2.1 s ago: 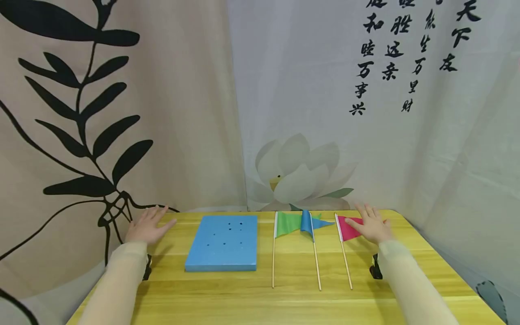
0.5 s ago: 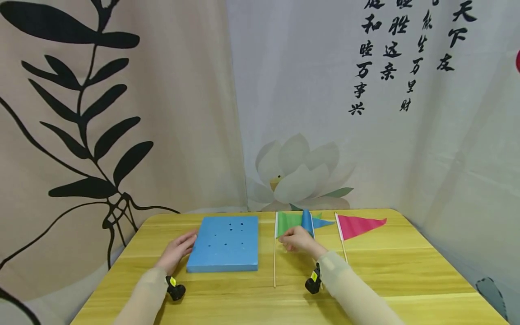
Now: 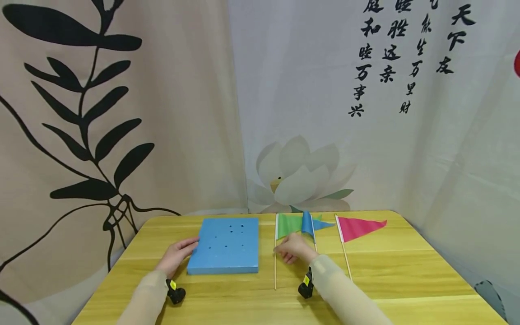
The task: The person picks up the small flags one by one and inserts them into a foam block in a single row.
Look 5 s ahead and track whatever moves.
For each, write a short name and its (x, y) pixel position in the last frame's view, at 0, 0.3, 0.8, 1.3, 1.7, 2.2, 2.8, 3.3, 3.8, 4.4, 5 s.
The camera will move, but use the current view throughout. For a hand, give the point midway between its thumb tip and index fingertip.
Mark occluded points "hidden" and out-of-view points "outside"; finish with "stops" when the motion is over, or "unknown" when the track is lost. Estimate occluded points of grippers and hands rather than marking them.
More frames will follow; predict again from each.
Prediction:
small green flag: (288, 225) (287, 225) (288, 223) (287, 222) (288, 221) (286, 220) (280, 224) (282, 215) (285, 202) (286, 185) (287, 167)
right hand: (272, 252) (272, 254) (273, 256) (276, 251) (278, 248) (278, 247) (276, 246) (274, 240) (276, 226) (271, 210) (262, 197)

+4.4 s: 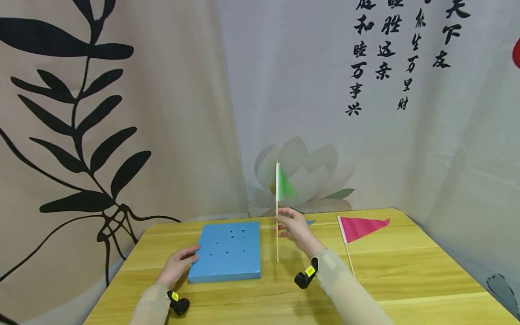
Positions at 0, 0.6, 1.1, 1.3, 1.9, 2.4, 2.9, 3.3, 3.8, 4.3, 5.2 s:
small green flag: (284, 188) (285, 169) (278, 168) (274, 169) (257, 176) (244, 180) (234, 183) (226, 194) stops
right hand: (271, 213) (261, 201) (247, 204) (242, 204) (226, 210) (215, 215) (208, 217) (206, 223) (207, 226) (251, 221) (306, 253)

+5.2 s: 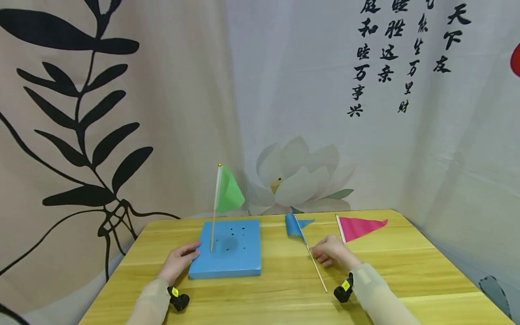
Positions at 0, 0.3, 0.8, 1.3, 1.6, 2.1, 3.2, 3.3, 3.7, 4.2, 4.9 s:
small blue flag: (296, 226) (295, 226) (296, 226) (300, 227) (302, 226) (307, 199) (312, 195) (311, 195) (313, 185) (300, 179) (279, 181)
right hand: (306, 251) (305, 256) (306, 258) (307, 256) (304, 252) (302, 232) (295, 223) (293, 223) (282, 220) (262, 212) (242, 213)

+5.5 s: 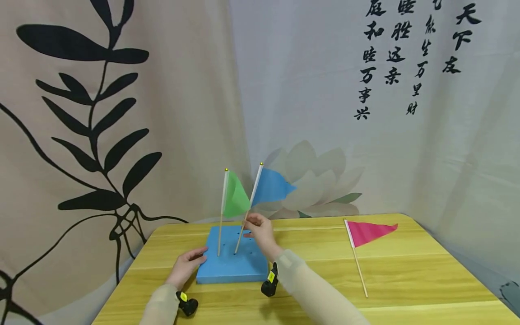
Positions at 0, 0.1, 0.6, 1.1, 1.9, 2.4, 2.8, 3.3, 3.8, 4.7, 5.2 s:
small blue flag: (269, 187) (266, 186) (259, 188) (254, 195) (254, 204) stops
small pink flag: (364, 232) (364, 232) (364, 232) (364, 232) (364, 232) (364, 232) (364, 232) (365, 232) (361, 231) (338, 227) (347, 224)
right hand: (239, 219) (239, 220) (235, 223) (231, 229) (260, 224) (314, 226) (348, 241) (353, 256) (351, 258) (350, 255) (344, 249)

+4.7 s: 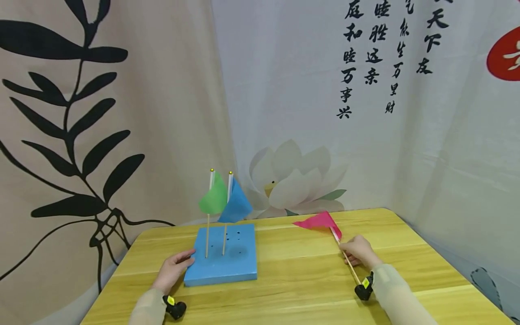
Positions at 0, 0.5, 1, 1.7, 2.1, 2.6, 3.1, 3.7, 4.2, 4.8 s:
small pink flag: (323, 223) (332, 220) (323, 203) (325, 181) (311, 177) (290, 175) (277, 178) (264, 180) (259, 185) (258, 188)
right hand: (336, 250) (329, 245) (320, 233) (300, 219) (282, 216) (265, 212) (252, 212) (239, 214) (238, 219) (237, 224)

